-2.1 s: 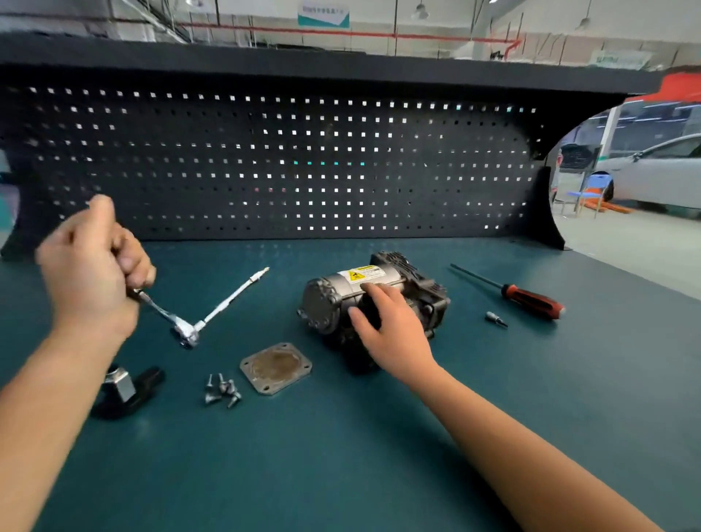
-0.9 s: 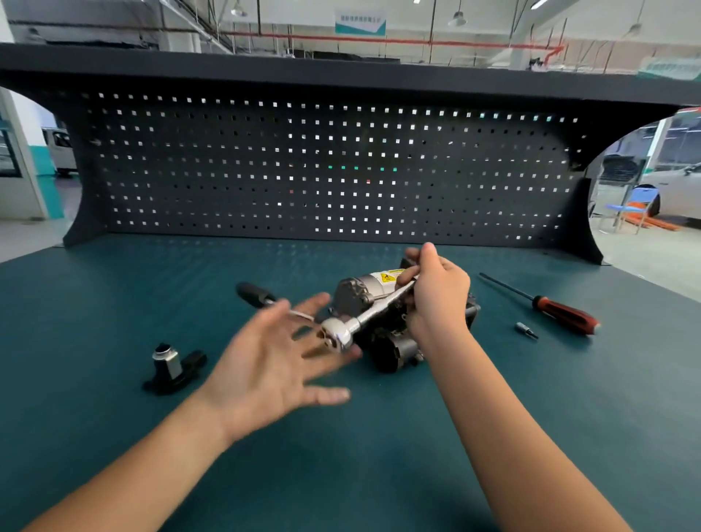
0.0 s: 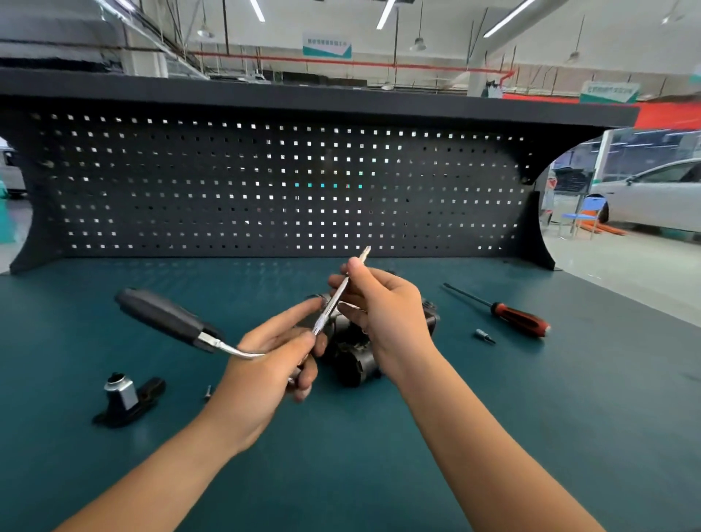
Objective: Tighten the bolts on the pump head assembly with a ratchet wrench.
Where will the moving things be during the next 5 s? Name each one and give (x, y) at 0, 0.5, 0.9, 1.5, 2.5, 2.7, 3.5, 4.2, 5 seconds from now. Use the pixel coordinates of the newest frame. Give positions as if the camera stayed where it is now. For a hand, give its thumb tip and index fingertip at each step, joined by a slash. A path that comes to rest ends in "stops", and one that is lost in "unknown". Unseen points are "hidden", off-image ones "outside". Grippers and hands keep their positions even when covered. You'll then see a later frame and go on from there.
ratchet wrench with black grip and extension bar: (252, 355) (247, 352) (183, 347) (193, 360) (196, 373) (192, 373) (203, 382) (207, 383) (200, 381)
small silver socket bit: (363, 256) (401, 245) (480, 293) hidden (489, 338) stops
small silver socket bit: (483, 336) (483, 336) (483, 336) (484, 334) (337, 321) (339, 321) (345, 353) (346, 374) (381, 326)
left hand: (312, 333)/(331, 300) (347, 369)/(360, 341) (239, 380)/(279, 328) (245, 376)/(273, 347) (259, 380)/(295, 371) (259, 378)/(294, 368) (263, 396)/(293, 393) (265, 410)/(282, 400) (275, 411)/(301, 385)
right hand: (347, 259)/(334, 274) (395, 248)/(389, 256) (477, 299)/(491, 296) (473, 328)/(482, 327) (338, 323)/(328, 315) (342, 327)/(332, 316) (348, 358)/(334, 346) (349, 380)/(339, 369) (393, 321)/(380, 329)

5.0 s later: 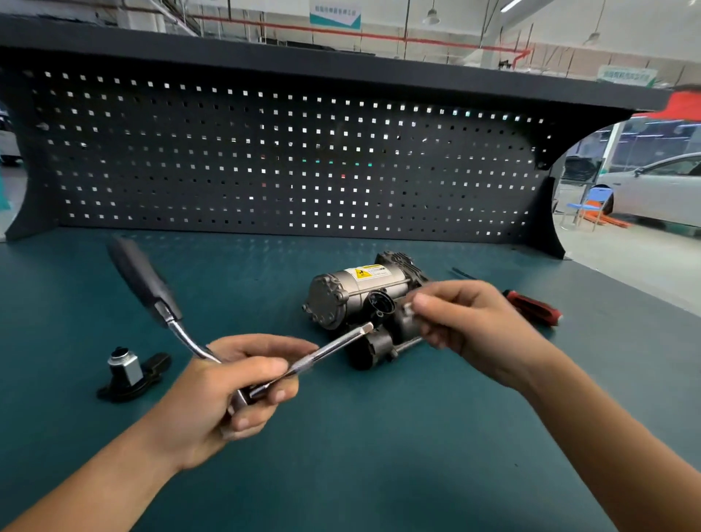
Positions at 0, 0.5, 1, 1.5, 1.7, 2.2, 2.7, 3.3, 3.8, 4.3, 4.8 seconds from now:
ratchet wrench with black grip and extension bar: (214, 360) (225, 371) (223, 359) (217, 363) (208, 369) (225, 392) (230, 423) (264, 434) (264, 425) (37, 460) outside
small silver socket bit: (409, 309) (383, 324) (385, 345) (370, 305) (362, 311) (361, 292) (368, 299) (370, 316) (370, 315) (181, 300) (83, 338)
left hand: (292, 394)/(319, 368) (298, 376)/(335, 358) (286, 415)/(323, 388) (292, 367)/(329, 345) (286, 376)/(320, 354) (293, 363)/(325, 351) (301, 377)/(333, 360) (319, 386)/(349, 366) (322, 388)/(358, 369) (148, 392)/(167, 374) (59, 416)/(76, 402)
right hand: (418, 305)/(404, 313) (390, 327)/(373, 327) (384, 352)/(369, 342) (372, 320)/(355, 313) (352, 309)/(345, 310) (361, 271)/(348, 273) (370, 274)/(349, 279) (370, 290)/(355, 305) (367, 292)/(350, 309) (202, 367)/(197, 367) (110, 368)/(145, 375)

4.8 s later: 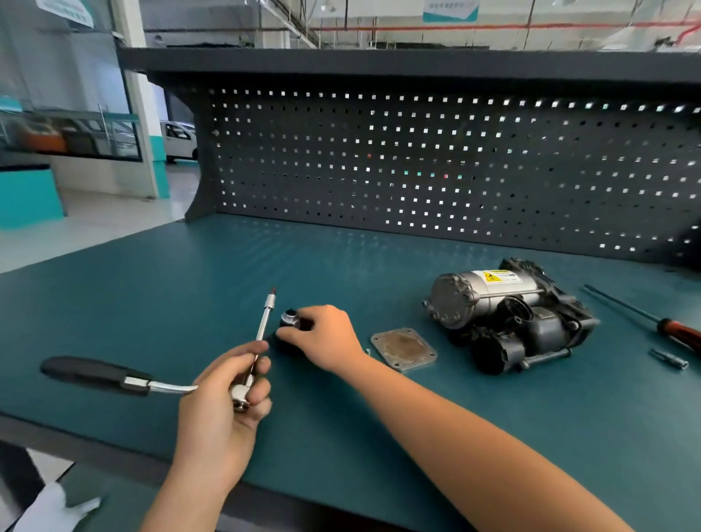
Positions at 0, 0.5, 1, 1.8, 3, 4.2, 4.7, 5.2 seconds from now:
ratchet wrench with black grip and extension bar: (191, 389) (350, 301) (371, 287) (371, 287) (367, 289) (370, 293) (357, 278) (314, 268)
small silver socket bit: (271, 299) (405, 252) (425, 255) (430, 257) (429, 270) (432, 277) (426, 263) (381, 251)
black solenoid valve with metal core: (289, 332) (505, 292) (590, 267) (539, 303) (526, 307) (514, 305) stops
left hand: (251, 356)/(266, 348) (403, 299)/(420, 296) (414, 288)/(428, 288) (416, 286)/(429, 289) (413, 289)/(425, 293) (415, 293)/(428, 299) (405, 274)/(417, 281) (357, 261)/(368, 269)
right hand: (275, 328)/(297, 338) (504, 255)/(465, 271) (559, 250)/(559, 268) (520, 288)/(522, 314) (512, 328)/(510, 284) (519, 322)/(517, 292) (533, 300)/(545, 271) (354, 347)/(358, 344)

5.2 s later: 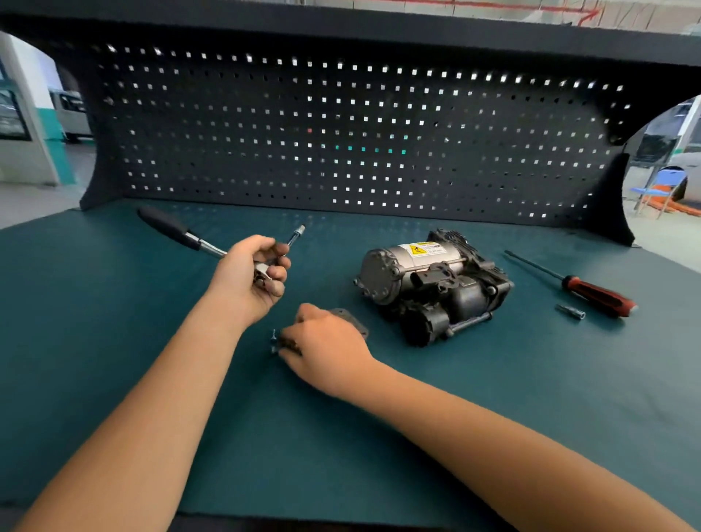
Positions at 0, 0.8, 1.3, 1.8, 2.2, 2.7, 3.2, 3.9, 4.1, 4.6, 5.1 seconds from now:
ratchet wrench with black grip and extension bar: (223, 255) (203, 250) (205, 251) (210, 253) (213, 254) (249, 258) (252, 261) (257, 261) (255, 259) (257, 262) (292, 235)
small silver socket bit: (300, 230) (273, 222) (275, 223) (281, 227) (283, 229) (332, 235) (335, 242) (337, 243) (336, 241) (336, 245) (381, 239)
small steel bolt: hidden hidden hidden hidden hidden (441, 257) (456, 266) (441, 287) stops
left hand: (275, 243)/(286, 251) (253, 234)/(267, 241) (255, 235)/(269, 241) (261, 238)/(275, 246) (262, 237)/(278, 246) (303, 246)/(315, 260) (304, 250)/(319, 266) (309, 252)/(321, 266) (309, 249)/(321, 264) (309, 252)/(322, 268) (340, 222)/(376, 238)
right hand: (277, 337)/(283, 332) (295, 319)/(280, 324) (272, 332)/(295, 321) (275, 335)/(289, 322) (283, 302)/(284, 305) (443, 251)/(441, 234) (449, 274)/(463, 261) (450, 288)/(445, 281) (450, 288)/(446, 284) (450, 289)/(443, 273) (467, 262)/(473, 226)

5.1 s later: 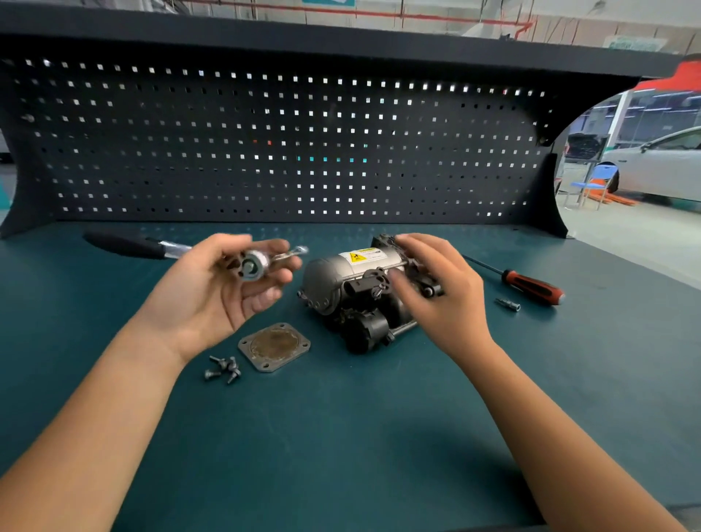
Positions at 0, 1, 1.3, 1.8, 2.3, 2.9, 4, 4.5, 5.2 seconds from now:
ratchet wrench with black grip and extension bar: (203, 253) (391, 133) (391, 139) (444, 146) (419, 139) (402, 150) (462, 167) (445, 175) (358, 154)
small silver socket bit: (300, 251) hidden hidden (395, 267) (398, 273) (399, 276) (405, 270) (408, 269) (352, 263)
left hand: (256, 236)/(293, 251) (441, 125)/(452, 192) (437, 134)/(448, 200) (473, 158)/(468, 199) (447, 147)/(461, 212) (432, 154)/(448, 229) (463, 152)/(466, 127) (447, 169)/(432, 137) (292, 123)/(289, 117)
right hand: (395, 267)/(398, 231) (389, 260)/(386, 253) (386, 265)/(387, 258) (384, 268)/(388, 261) (380, 293)/(373, 265) (372, 289)/(371, 256) (391, 246)/(390, 249) (398, 243)/(393, 239) (335, 340)/(352, 251)

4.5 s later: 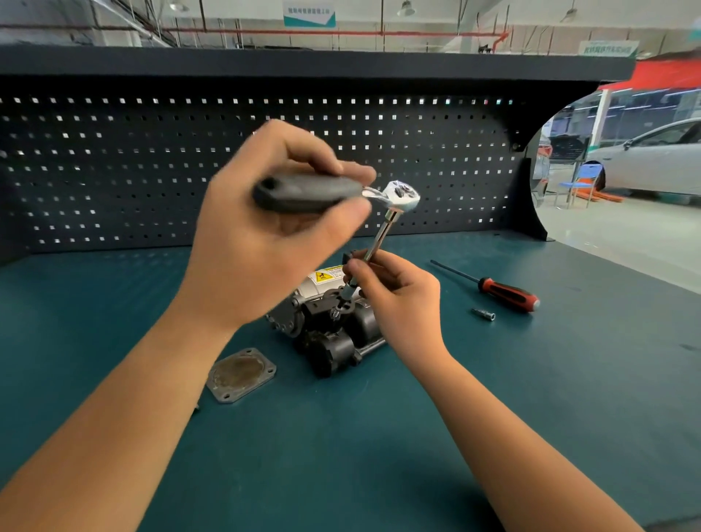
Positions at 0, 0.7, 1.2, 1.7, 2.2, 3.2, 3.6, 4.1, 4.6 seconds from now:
ratchet wrench with black grip and extension bar: (378, 195) (294, 178) (251, 182) (250, 178) (237, 182) (257, 180) (251, 182) (264, 177) (262, 184)
small silver socket bit: (348, 292) (297, 288) (277, 282) (277, 280) (271, 278) (271, 277) (280, 283) (272, 279) (273, 278)
black and silver compressor pump with yellow label: (333, 314) (323, 303) (311, 301) stops
left hand: (359, 194)/(336, 163) (222, 152)/(220, 146) (177, 155)/(173, 156) (173, 154)/(167, 149) (164, 192)/(143, 167) (212, 204)/(239, 167) (160, 146)/(172, 143) (184, 156)/(204, 138) (159, 175)/(155, 153)
right hand: (351, 263)/(344, 259) (301, 363)/(316, 271) (281, 248)/(261, 238) (275, 225)/(262, 218) (276, 221)/(273, 207) (280, 213)/(278, 226) (279, 232)/(274, 226) (279, 222)/(287, 223) (290, 244)/(279, 233)

